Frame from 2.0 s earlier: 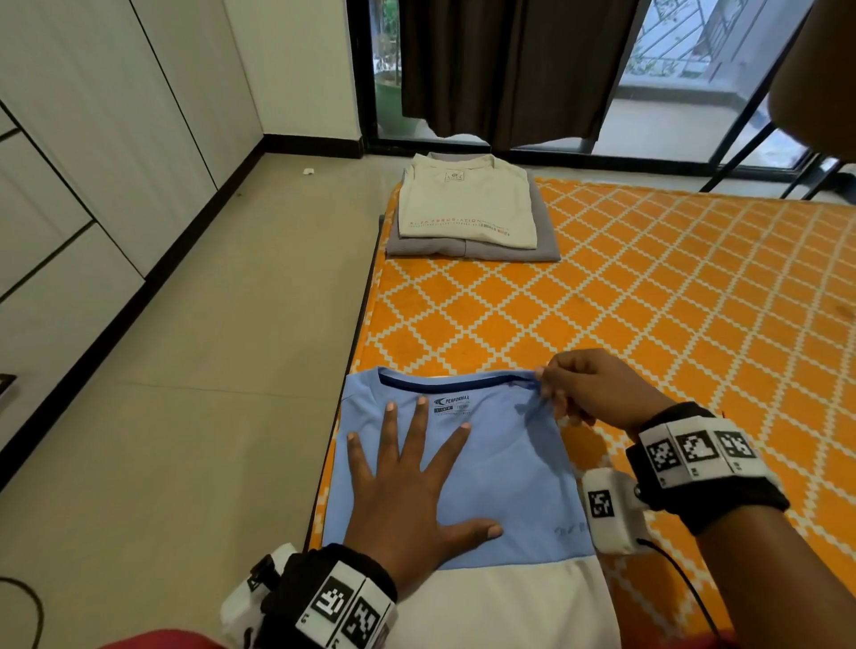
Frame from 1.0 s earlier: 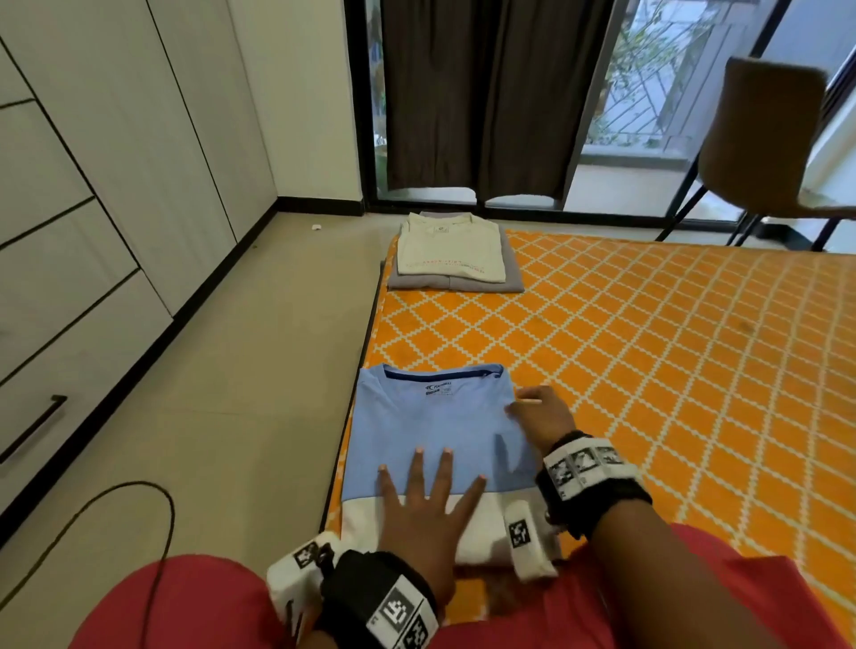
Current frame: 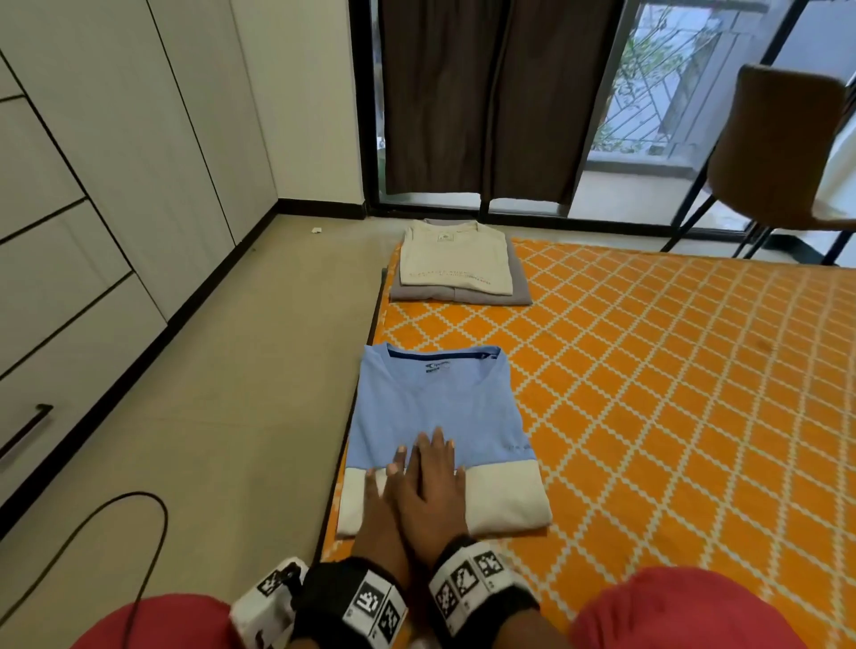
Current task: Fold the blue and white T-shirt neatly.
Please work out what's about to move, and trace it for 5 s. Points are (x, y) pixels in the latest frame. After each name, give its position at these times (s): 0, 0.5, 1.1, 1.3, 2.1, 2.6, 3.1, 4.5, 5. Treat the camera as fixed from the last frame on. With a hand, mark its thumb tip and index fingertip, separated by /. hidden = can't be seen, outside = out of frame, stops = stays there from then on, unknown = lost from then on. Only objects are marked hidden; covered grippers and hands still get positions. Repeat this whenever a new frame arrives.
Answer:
blue and white T-shirt: (441, 435) (443, 427) (448, 431) (448, 432) (446, 444) (442, 438) (440, 433) (450, 306) (452, 273)
left hand: (427, 509)/(414, 443) (392, 521)/(433, 455) (423, 512)/(411, 476) (423, 501)/(399, 444) (435, 457)/(386, 400) (368, 445)/(350, 431) (382, 450)/(370, 456) (408, 270)/(409, 233) (414, 260)/(400, 253)
right hand: (393, 456)/(424, 426) (473, 466)/(525, 440) (430, 495)/(430, 437) (424, 490)/(446, 434) (458, 443)/(493, 409) (483, 447)/(537, 429) (488, 447)/(509, 439) (508, 272)/(495, 242) (505, 274)/(505, 260)

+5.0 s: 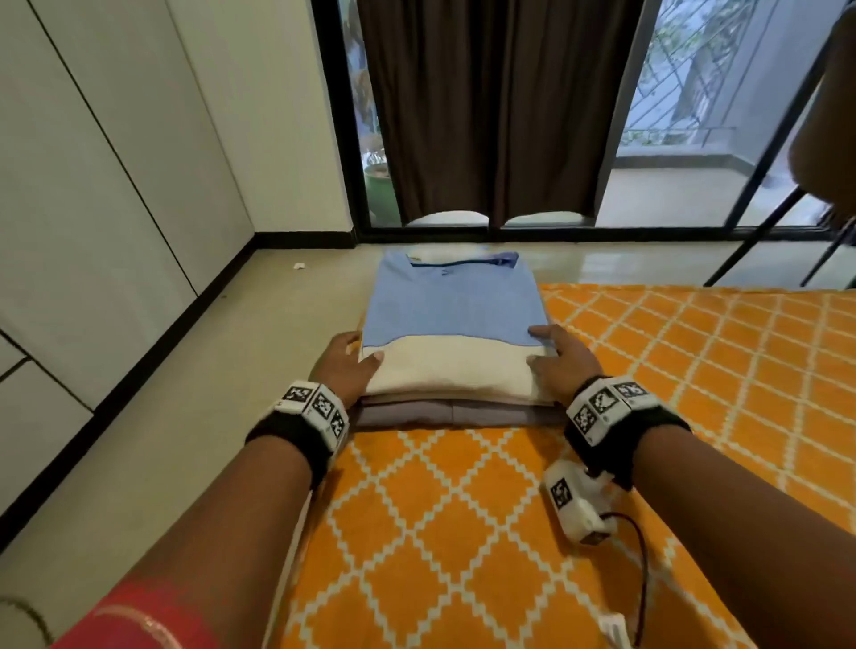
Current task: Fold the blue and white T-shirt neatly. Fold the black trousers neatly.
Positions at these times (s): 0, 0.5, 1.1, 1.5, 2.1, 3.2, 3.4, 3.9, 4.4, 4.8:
blue and white T-shirt: (455, 325) (436, 338) hidden hidden hidden hidden hidden hidden hidden hidden
left hand: (380, 346)/(361, 332) (458, 379)/(438, 335) outside/(495, 565) outside unknown
right hand: (534, 358)/(533, 331) (462, 393)/(464, 347) (585, 637)/(600, 490) outside unknown

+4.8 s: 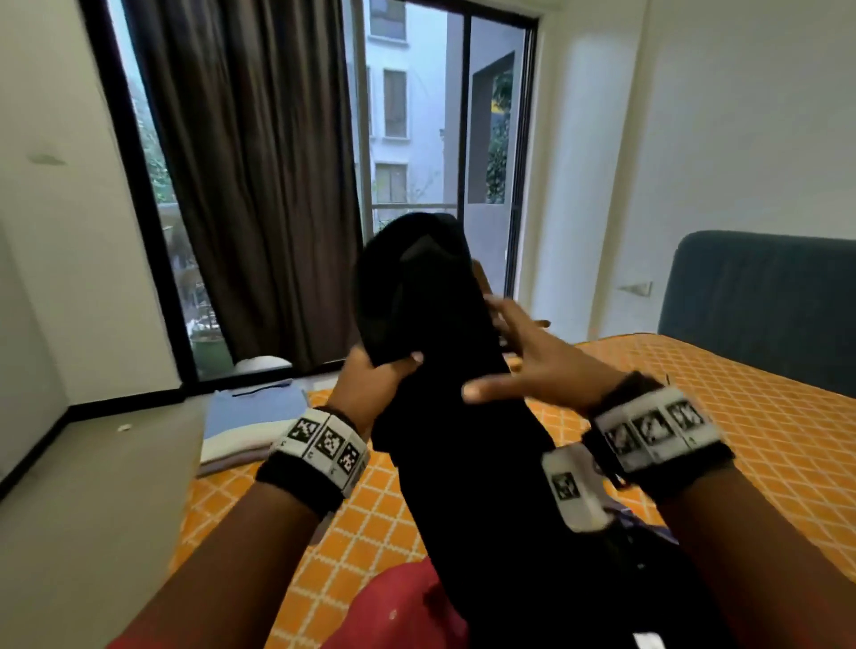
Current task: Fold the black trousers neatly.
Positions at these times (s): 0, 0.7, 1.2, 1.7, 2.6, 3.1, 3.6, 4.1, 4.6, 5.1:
black trousers: (468, 448) (320, 467) (342, 576) (322, 603) (295, 501) (289, 483) (361, 566) (320, 577) stops
left hand: (422, 353)/(410, 330) (177, 338)/(110, 350) (349, 623)/(343, 580) (273, 599)/(286, 581) (338, 440)/(313, 420) (269, 543)/(274, 553) (292, 567)/(303, 503) (312, 589)/(289, 546) (298, 561)/(301, 573) (300, 499)/(288, 514)
right hand: (467, 404)/(467, 317) (380, 352)/(376, 356) (404, 576)/(397, 552) (421, 535)/(430, 531) (354, 365)/(349, 367) (416, 342)/(408, 340) (542, 524)/(509, 493) (308, 542)/(283, 538) (326, 550)/(319, 555) (333, 567)/(322, 552)

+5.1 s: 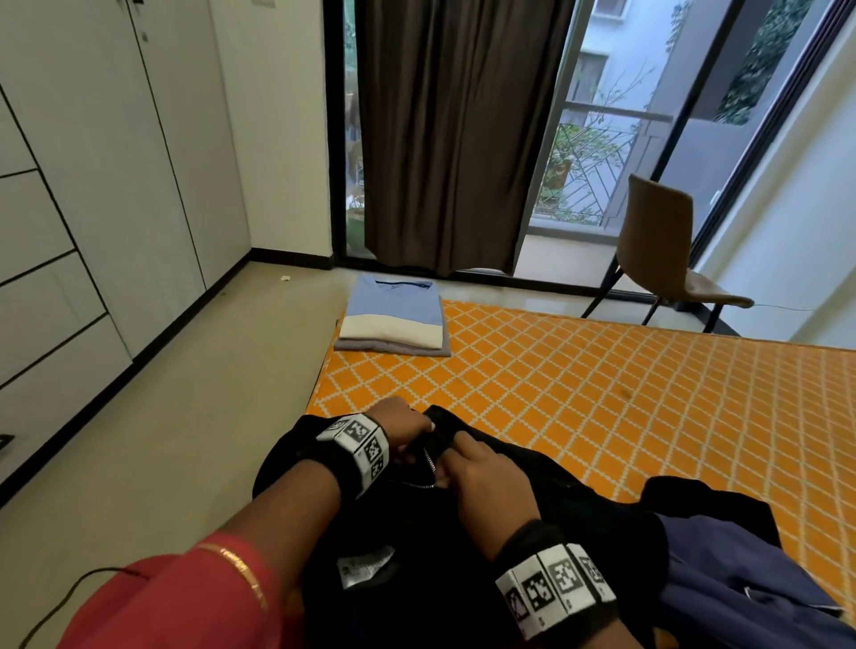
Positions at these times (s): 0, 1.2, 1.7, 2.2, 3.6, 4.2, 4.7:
black trousers: (435, 522) (444, 490) (446, 492) (459, 499) (464, 515) (465, 508) (464, 516)
left hand: (429, 424)/(416, 436) (491, 541)/(459, 497) (501, 569)/(486, 520) (457, 491)/(458, 497) (484, 588)/(487, 556) (500, 596)/(498, 562) (491, 578)/(488, 552)
right hand: (451, 513)/(446, 498) (522, 540)/(503, 504) (524, 539)/(504, 517) (506, 546)/(503, 534) (495, 583)/(504, 582) (494, 582)/(506, 583) (510, 587)/(495, 576)

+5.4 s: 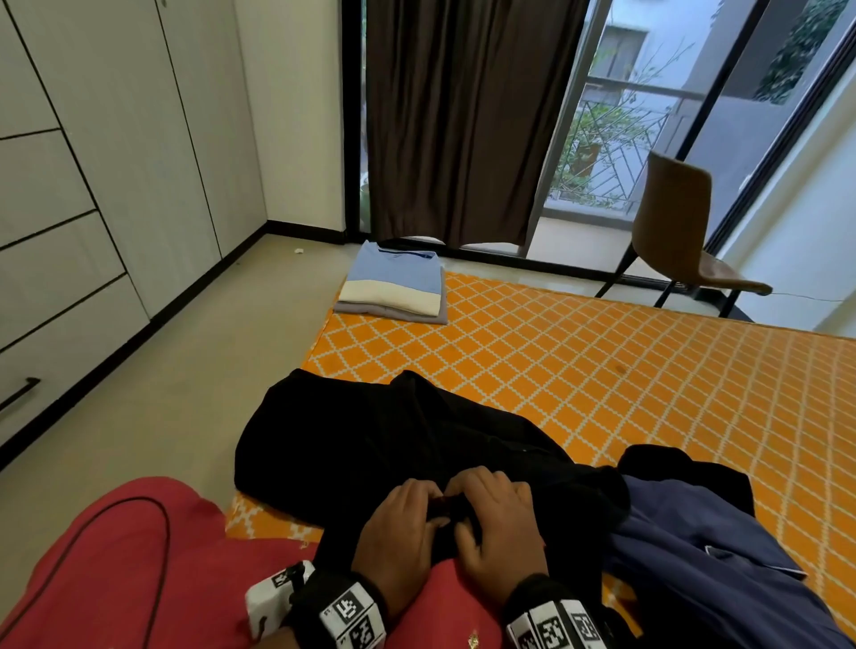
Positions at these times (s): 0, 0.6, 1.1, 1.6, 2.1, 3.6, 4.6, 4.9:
left hand: (443, 519)/(446, 499) (437, 508)/(439, 501) (444, 514)/(432, 512) (439, 511)/(445, 499) (438, 524)/(431, 506) (395, 495)/(412, 490) (401, 515)/(403, 475) (373, 547)/(398, 523)
right hand: (461, 530)/(448, 508) (463, 519)/(454, 505) (446, 513)/(449, 510) (456, 514)/(449, 508) (456, 505)/(454, 494) (431, 488)/(426, 490) (480, 510)/(472, 498) (509, 497)/(519, 459)

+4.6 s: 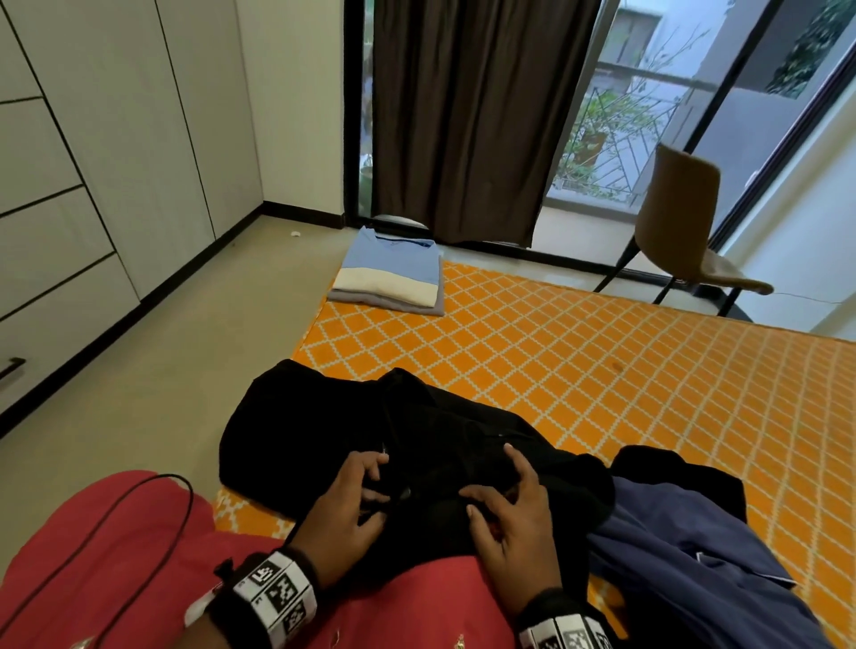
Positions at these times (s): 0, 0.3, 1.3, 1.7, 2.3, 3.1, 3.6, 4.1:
black trousers: (417, 455) (419, 453) (384, 323) (418, 95) outside (385, 473) (373, 514) (363, 529)
left hand: (388, 516)/(391, 476) (358, 547)/(384, 524) (250, 139)/(244, 148) outside outside (162, 461)/(177, 447) (121, 614)/(155, 619) (109, 605)/(145, 594)
right hand: (469, 514)/(461, 501) (499, 499)/(511, 460) (553, 302)/(572, 270) outside outside (681, 543)/(667, 517) outside/(577, 641) outside

